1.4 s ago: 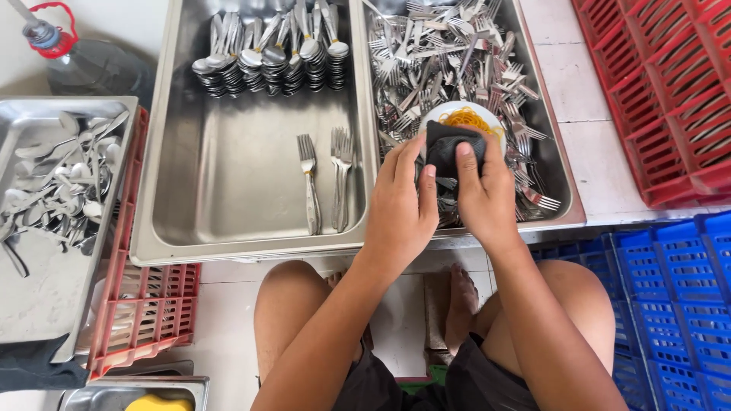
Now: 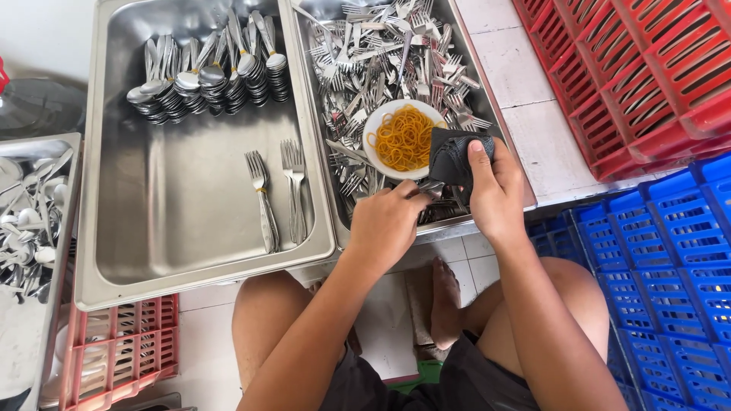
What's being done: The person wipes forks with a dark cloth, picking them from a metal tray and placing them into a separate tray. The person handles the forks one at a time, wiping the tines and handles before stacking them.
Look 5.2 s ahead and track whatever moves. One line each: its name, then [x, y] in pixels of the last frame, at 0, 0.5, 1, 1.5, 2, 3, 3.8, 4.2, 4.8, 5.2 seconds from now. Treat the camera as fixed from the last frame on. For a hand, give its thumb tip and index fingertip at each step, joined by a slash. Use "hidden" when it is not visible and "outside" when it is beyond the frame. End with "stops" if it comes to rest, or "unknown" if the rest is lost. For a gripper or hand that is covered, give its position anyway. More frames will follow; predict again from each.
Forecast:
dark grey cloth: [456, 158] [427, 187] [394, 224] [402, 210] [425, 178] [438, 173] [444, 160] [419, 171] [439, 168] [427, 170]
silver metal fork: [427, 187] [376, 174] [370, 191] [385, 161] [390, 162] hidden [397, 159] [407, 173] [422, 193] [419, 195]
left hand: [410, 210]/[423, 208] [358, 162]/[375, 161] [352, 156]/[367, 157] [381, 162]/[387, 156] [379, 174]/[395, 179] [410, 187]/[421, 195] [387, 170]/[398, 169] [406, 184]/[414, 188] [414, 194]/[419, 197] [409, 191]/[417, 193]
right hand: [483, 144]/[467, 151] [445, 164]/[427, 157] [386, 212]/[383, 213] [400, 191]/[399, 198] [444, 150]/[425, 170] [427, 157]/[436, 164] [448, 143]/[437, 143] [436, 151]/[421, 152] [448, 142]/[442, 142] [436, 142]/[426, 147]

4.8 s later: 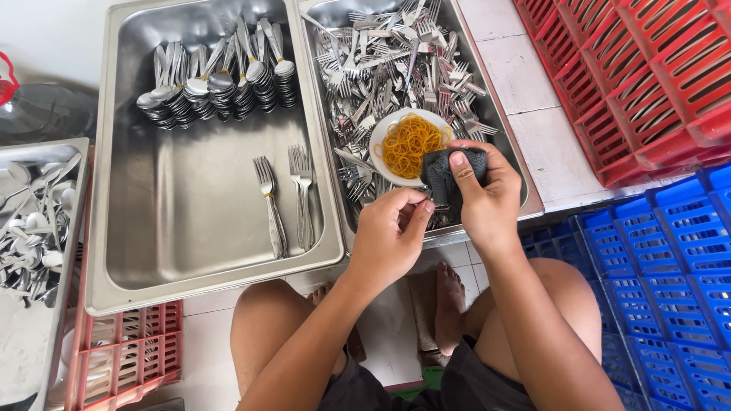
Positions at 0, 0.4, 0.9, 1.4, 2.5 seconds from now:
dark grey cloth: [450, 175] [438, 176] [434, 177] [423, 182] [402, 209]
silver metal fork: [433, 200] [430, 201] [438, 156] [431, 149] [391, 171]
left hand: [426, 200]/[431, 204] [421, 197]/[429, 200] [423, 191]/[430, 185] [412, 192]/[417, 200] [394, 179]/[396, 172]
right hand: [459, 149]/[453, 149] [447, 149]/[438, 154] [446, 149]/[434, 160] [430, 152]/[422, 171] [396, 181]/[394, 190]

